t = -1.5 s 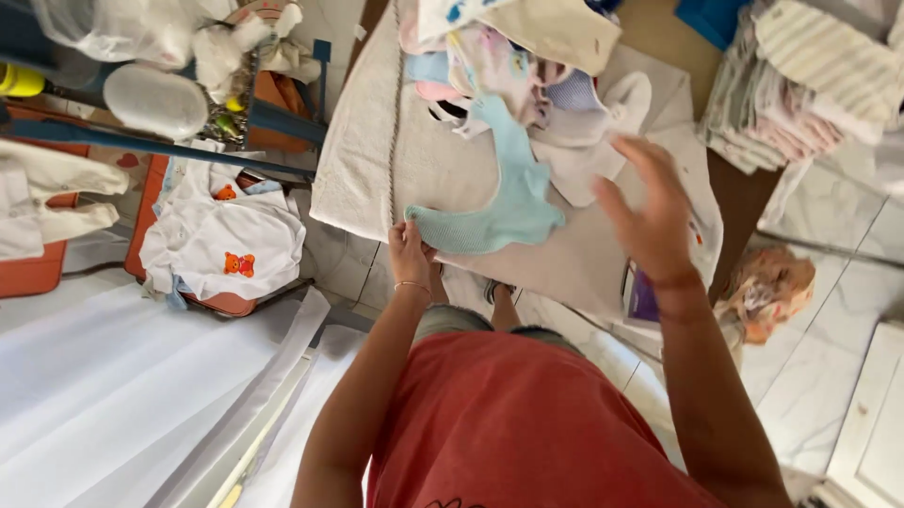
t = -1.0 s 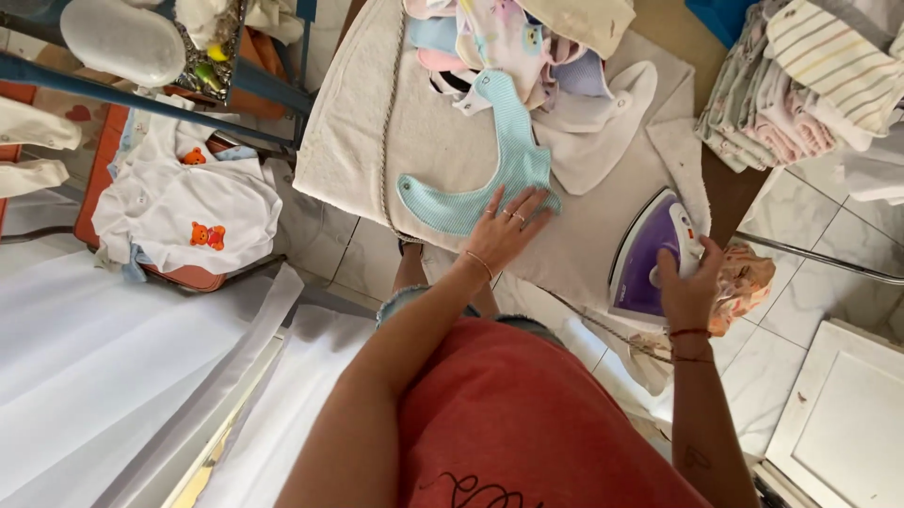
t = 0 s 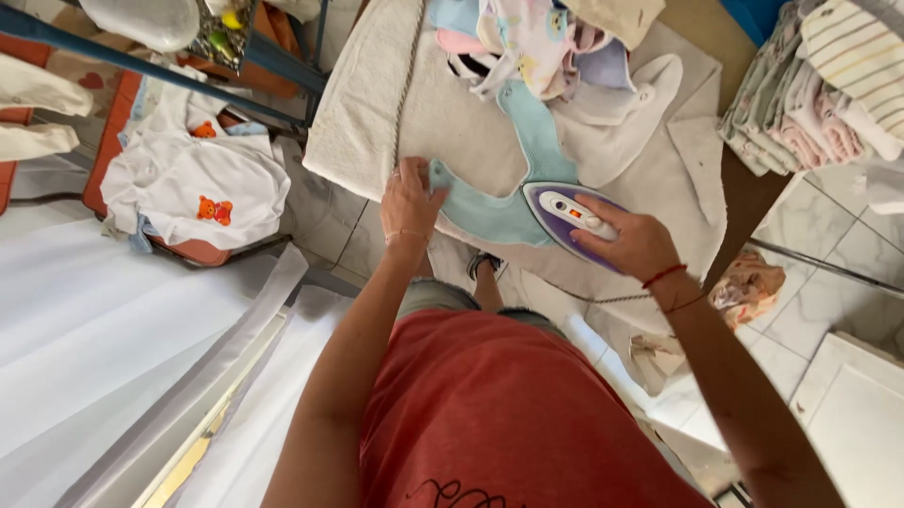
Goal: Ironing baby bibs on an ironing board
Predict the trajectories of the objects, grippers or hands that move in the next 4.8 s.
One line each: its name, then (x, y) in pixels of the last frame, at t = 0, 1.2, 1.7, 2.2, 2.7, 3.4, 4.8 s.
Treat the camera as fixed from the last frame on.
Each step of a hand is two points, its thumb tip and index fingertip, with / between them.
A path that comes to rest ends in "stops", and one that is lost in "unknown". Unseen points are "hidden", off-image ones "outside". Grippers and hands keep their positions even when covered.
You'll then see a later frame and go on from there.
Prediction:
turquoise striped bib: (528, 190) (533, 185) (542, 181) (535, 199) (551, 198) (557, 234) (536, 248)
purple and white iron: (576, 222) (554, 243) (454, 200) (596, 232) (647, 280) (629, 286) (594, 192)
left hand: (447, 191)/(423, 168) (429, 163)/(414, 160) (408, 152)/(401, 152) (468, 180)/(466, 178) (535, 242)/(535, 230) (534, 148)/(518, 114) (512, 132)/(510, 126)
right hand: (580, 236)/(580, 198) (558, 257)/(561, 218) (452, 217)/(453, 176) (591, 227)/(614, 198) (632, 280)/(652, 253) (611, 297)/(630, 267) (571, 202)/(587, 172)

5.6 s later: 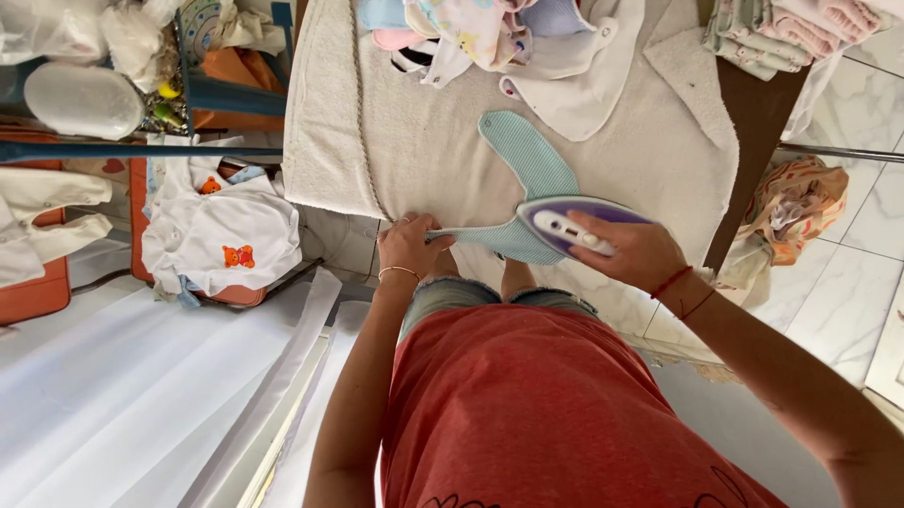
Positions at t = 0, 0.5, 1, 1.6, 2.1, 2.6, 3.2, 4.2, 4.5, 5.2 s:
turquoise striped bib: (544, 183) (545, 185) (538, 181) (538, 187) (538, 213) (552, 191) hidden outside stops
purple and white iron: (582, 230) (578, 231) (570, 218) (562, 236) (696, 174) (734, 199) (734, 199) (734, 199) (734, 199) (692, 185)
white bib with small dark print: (579, 96) (579, 96) (579, 96) (579, 96) (579, 96) (579, 96) (579, 96) (637, 170) (524, 177) (547, 169)
left hand: (454, 242)/(436, 233) (441, 245)/(422, 245) (436, 246)/(422, 246) (435, 241)/(420, 245) (441, 229)/(427, 229) (448, 196)/(446, 198) (475, 179)/(479, 184) (534, 180)/(518, 163) (428, 160)/(428, 152) (456, 119)/(438, 104)
right hand: (577, 248)/(569, 214) (576, 254)/(566, 223) (566, 246)/(541, 217) (552, 263)/(539, 233) (661, 189)/(701, 168) (626, 201)/(626, 167) unknown

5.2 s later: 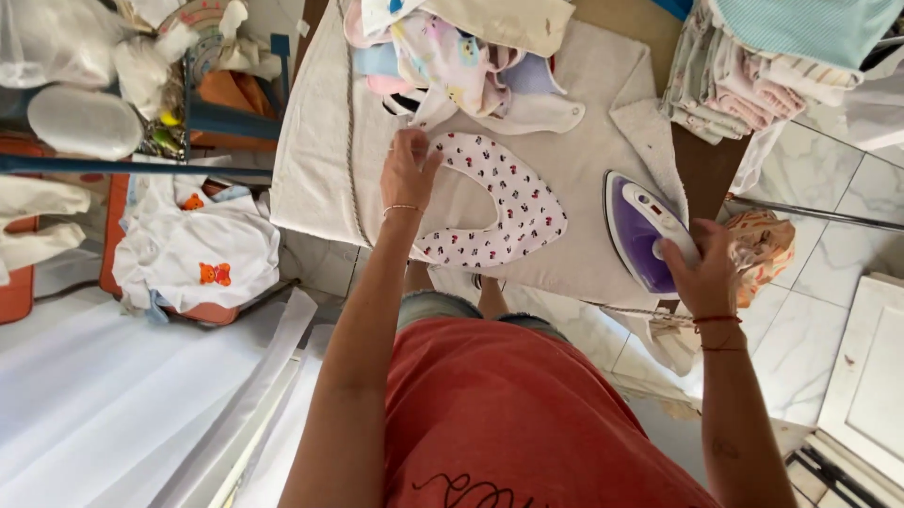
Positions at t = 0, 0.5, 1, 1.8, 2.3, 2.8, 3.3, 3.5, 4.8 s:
purple and white iron: (650, 233) (524, 206) (544, 228) (572, 210) (629, 209) (629, 209) (629, 209) (629, 209) (624, 201)
white bib with small dark print: (523, 209) (487, 217) (484, 189) (504, 209) (511, 209) (513, 207) (517, 211) (517, 205) (519, 212)
left hand: (441, 159)/(426, 144) (434, 140)/(424, 135) (418, 215)/(403, 247) (406, 257)/(403, 245) (476, 242)/(475, 241) (479, 266)/(481, 235) (494, 289)/(495, 246) (499, 279)/(504, 245) (517, 301)/(535, 271)
right hand: (665, 247)/(699, 225) (534, 217)/(535, 186) (556, 248)/(557, 212) (574, 215)/(585, 185) (560, 222)/(559, 214) (547, 224)/(550, 223) (536, 251)/(545, 249) (537, 248)/(539, 242) (612, 202)/(657, 171)

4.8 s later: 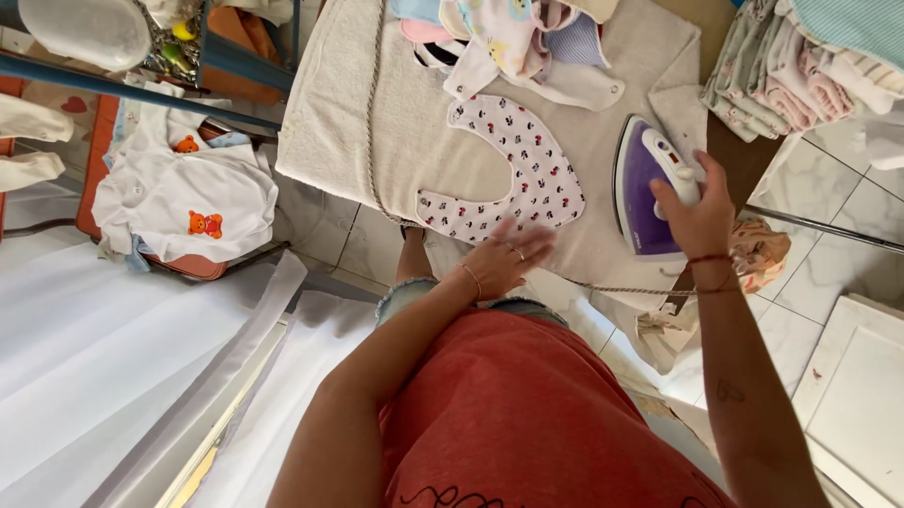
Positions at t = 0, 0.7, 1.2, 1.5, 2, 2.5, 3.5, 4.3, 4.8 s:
purple and white iron: (655, 186) (532, 223) (482, 225) (601, 227) (566, 215) (564, 236) (596, 229) (583, 201) (589, 188)
white bib with small dark print: (541, 188) (531, 160) (539, 175) (529, 186) (516, 175) (530, 181) (515, 191) (505, 177) (497, 204)
left hand: (528, 279)/(553, 250) (423, 202)/(406, 202) (412, 200)/(401, 201) (411, 200)/(400, 200) (415, 200)/(399, 198) (466, 118)/(442, 102) (446, 104)/(436, 99) (456, 214)/(440, 208) (457, 215)/(440, 210)
right hand: (647, 185)/(698, 157) (522, 243)/(518, 214) (475, 250)/(472, 215) (598, 234)/(610, 201) (564, 214)/(583, 184) (564, 237)/(576, 208) (582, 224)/(598, 192) (576, 223)/(573, 191) (579, 208)/(582, 173)

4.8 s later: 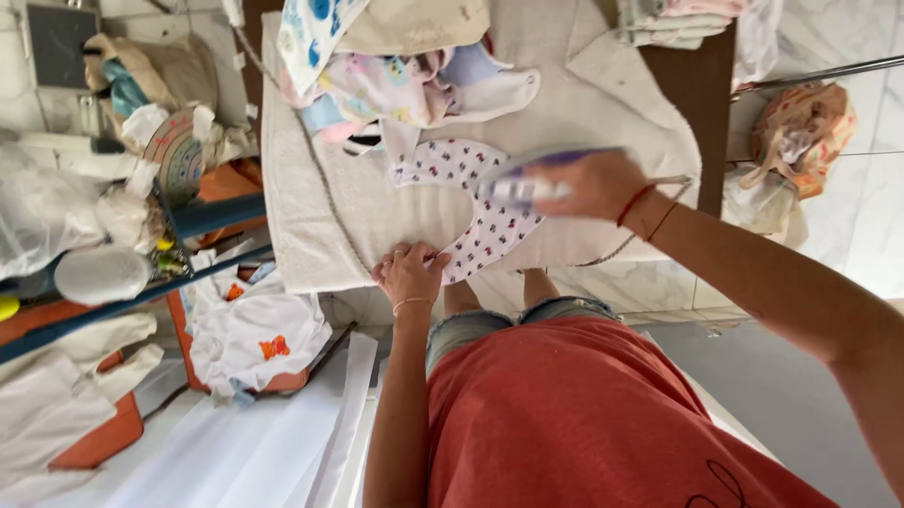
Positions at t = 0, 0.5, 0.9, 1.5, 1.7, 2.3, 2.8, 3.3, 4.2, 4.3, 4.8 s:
purple and white iron: (548, 181) (633, 137) (659, 140) (659, 140) (659, 140) (659, 140) (659, 140) (639, 145) (489, 161) (523, 197) (538, 198)
white bib with small dark print: (494, 219) (503, 194) (523, 181) outside outside stops
lavender-blue striped bib: (469, 65) (469, 65) (469, 65) (469, 65) (467, 72) outside (471, 236) (507, 210) (474, 234) (474, 234) (482, 221)
left hand: (448, 257)/(433, 259) (482, 230)/(460, 231) (527, 207)/(495, 189) (454, 8)/(462, 17) (485, 58)/(491, 48) outside (433, 208)/(422, 182) (456, 162)/(432, 159) (394, 174)/(382, 176) (396, 207)/(379, 224) (427, 243)/(433, 252)
right hand: (540, 209)/(528, 177) (627, 130)/(649, 90) (559, 154)/(561, 162) outside outside (623, 144)/(629, 88) (525, 286)/(510, 257) (640, 163)/(660, 133) (471, 173)/(467, 131) (497, 204)/(493, 162) (519, 215)/(511, 176)

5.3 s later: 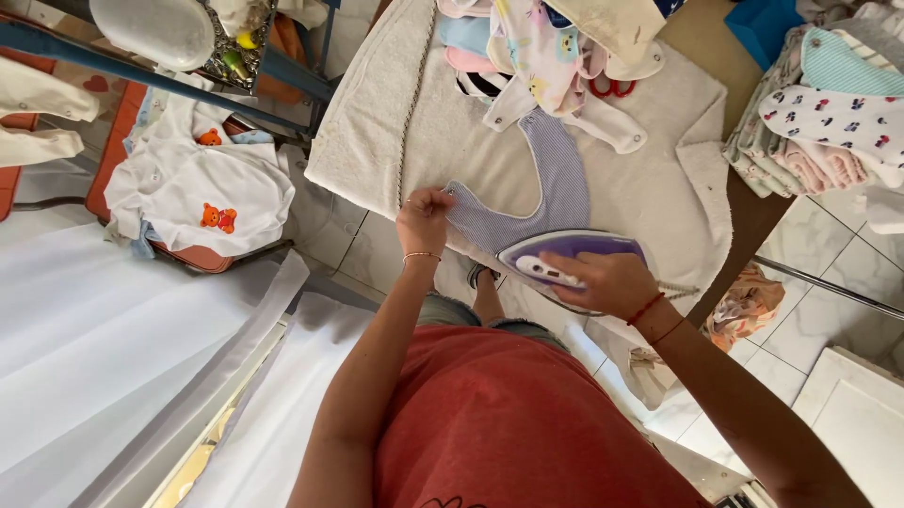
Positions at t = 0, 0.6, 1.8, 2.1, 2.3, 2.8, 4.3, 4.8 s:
purple and white iron: (568, 264) (526, 241) (584, 258) (582, 275) (596, 258) (579, 251) (575, 233) (589, 230)
lavender-blue striped bib: (551, 205) (560, 192) (547, 218) (563, 215) (560, 221) (551, 209) (543, 220) (552, 227)
left hand: (445, 201)/(448, 201) (417, 185)/(424, 173) (453, 198)/(441, 189) (449, 192)/(445, 177) (505, 168)/(499, 153) (531, 137)/(516, 132) (537, 143)/(528, 129) (537, 149)/(524, 142)
right hand: (553, 278)/(544, 248) (517, 257)/(515, 218) (582, 261)/(594, 230) (572, 289)/(571, 258) (585, 255)/(602, 225) (590, 246)/(605, 221) (586, 233)/(595, 206) (591, 238)/(598, 207)

